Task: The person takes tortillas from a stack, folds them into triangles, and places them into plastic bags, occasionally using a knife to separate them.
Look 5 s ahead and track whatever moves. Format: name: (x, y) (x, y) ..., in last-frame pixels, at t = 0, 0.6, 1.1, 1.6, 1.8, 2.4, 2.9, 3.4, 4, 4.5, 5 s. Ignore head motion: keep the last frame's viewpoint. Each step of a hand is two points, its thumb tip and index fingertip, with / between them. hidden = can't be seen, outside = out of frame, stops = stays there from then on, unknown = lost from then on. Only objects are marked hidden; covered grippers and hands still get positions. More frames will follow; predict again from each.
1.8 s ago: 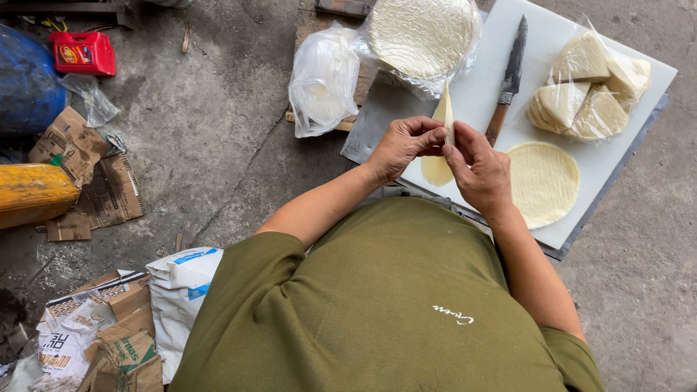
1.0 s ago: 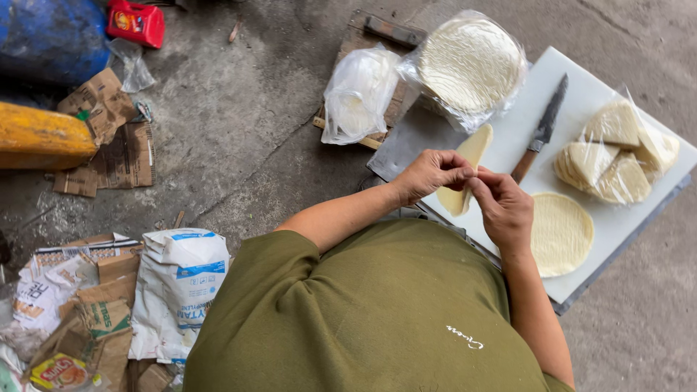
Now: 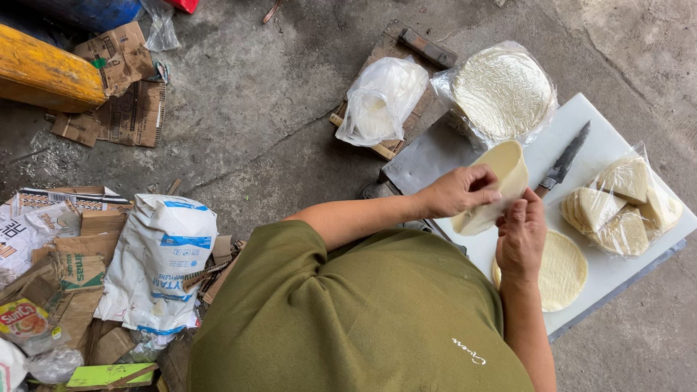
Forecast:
thin round tortilla: (505, 194) (504, 191) (534, 207) (558, 227) (559, 239) (537, 277) (565, 276) (544, 265) (540, 261) (555, 263) (555, 263)
thin round tortilla: (488, 185) (487, 195) (507, 196) (512, 187) (512, 188) (495, 190) (476, 174) (461, 172) (462, 180) (506, 189) (508, 200)
left hand: (497, 196)/(491, 192) (495, 193)/(500, 176) (517, 196)/(526, 193) (499, 171)/(507, 174) (499, 169)/(504, 170) (488, 160)/(492, 161) (476, 150)/(479, 151) (461, 153)/(464, 153) (465, 160)/(468, 161) (501, 184)/(502, 189) (500, 202)/(500, 203)
right hand: (521, 202)/(516, 189) (516, 198)/(516, 197) (538, 198)/(543, 187) (581, 232)/(577, 227) (585, 250)/(583, 244) (582, 297)/(575, 292) (534, 255)/(536, 258) (509, 247)/(514, 248) (496, 241)/(505, 240) (505, 212)/(515, 202) (504, 220)/(519, 207)

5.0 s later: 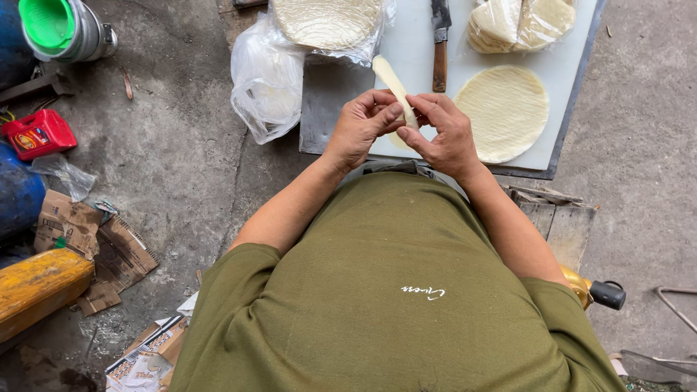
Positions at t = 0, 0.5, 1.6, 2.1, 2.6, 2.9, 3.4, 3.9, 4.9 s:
thin round tortilla: hidden hidden hidden hidden hidden hidden hidden (407, 92) (445, 81)
thin round tortilla: (397, 100) (397, 115) (386, 97) (387, 92) (372, 108) (373, 114) (376, 93) (391, 96) (399, 89)
left hand: (395, 106)/(400, 104) (383, 87)/(386, 70) (396, 113)/(401, 108) (390, 107)/(394, 105) (383, 115)/(384, 106) (380, 96)/(377, 95) (381, 96)/(373, 99) (389, 87)/(381, 73) (372, 61)/(387, 65)
right hand: (405, 126)/(408, 100) (412, 130)/(402, 116) (402, 110)/(405, 102) (411, 85)/(418, 86) (386, 87)/(394, 85) (375, 105)/(378, 102) (380, 93)/(394, 64) (405, 85)/(406, 79) (467, 55)/(450, 65)

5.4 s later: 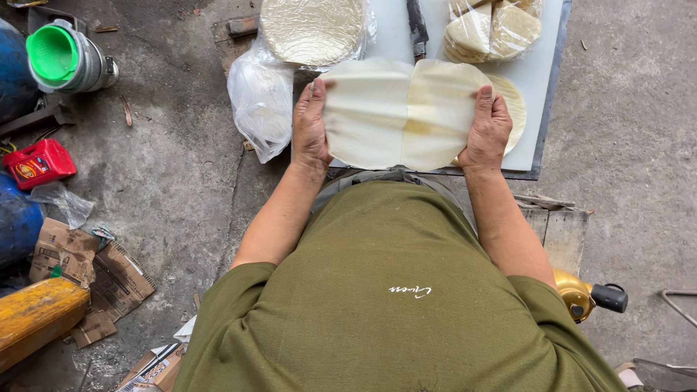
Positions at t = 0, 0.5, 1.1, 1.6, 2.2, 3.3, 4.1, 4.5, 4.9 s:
thin round tortilla: (449, 114) (558, 137) (472, 120) (466, 121) (461, 123) (447, 112) hidden hidden hidden
thin round tortilla: (365, 113) (285, 94) (299, 104) (308, 103) (322, 107) (523, 128) (467, 119) (469, 119) (473, 121)
left hand: (316, 83)/(329, 87) (254, 79)/(268, 75) (262, 88)/(274, 85) (271, 86)/(283, 84) (286, 88)/(299, 88) (395, 112)/(400, 118) (420, 131)/(415, 134) (421, 132)/(413, 136) (427, 121)/(419, 117)
right hand: (488, 89)/(474, 96) (586, 114)/(568, 120) (455, 136)/(457, 132) (440, 145)/(438, 135) (426, 152)/(432, 138) (549, 130)/(524, 107) (498, 128)/(511, 121) (499, 127)/(504, 129) (499, 131)/(506, 131)

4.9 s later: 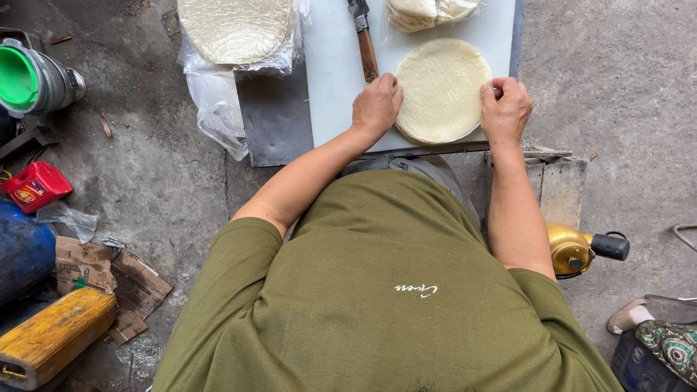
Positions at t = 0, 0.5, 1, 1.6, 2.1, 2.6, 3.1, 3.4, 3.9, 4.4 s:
thin round tortilla: (442, 89) (445, 90) (447, 89) (447, 87) (440, 79) (446, 74) (444, 76) (433, 71) stops
wooden-handled knife: (360, 22) (360, 22) (360, 22) (360, 22) (360, 22) (360, 22) (360, 22) (360, 22) (386, 5) outside
left hand: (402, 90)/(393, 86) (409, 88)/(396, 80) (408, 89)/(393, 80) (409, 95)/(389, 87) (404, 91)/(384, 88) (407, 82)/(389, 77) (402, 80)/(392, 70) (422, 98)/(425, 69) (435, 114)/(428, 79) (426, 107)/(420, 74)
right hand: (485, 86)/(493, 84) (481, 86)/(492, 79) (477, 88)/(500, 69) (478, 85)/(496, 71) (471, 82)/(485, 64) (474, 81)/(490, 65) (465, 93)/(489, 52) (454, 102)/(462, 62) (384, 57)/(398, 32) (399, 54)/(399, 10)

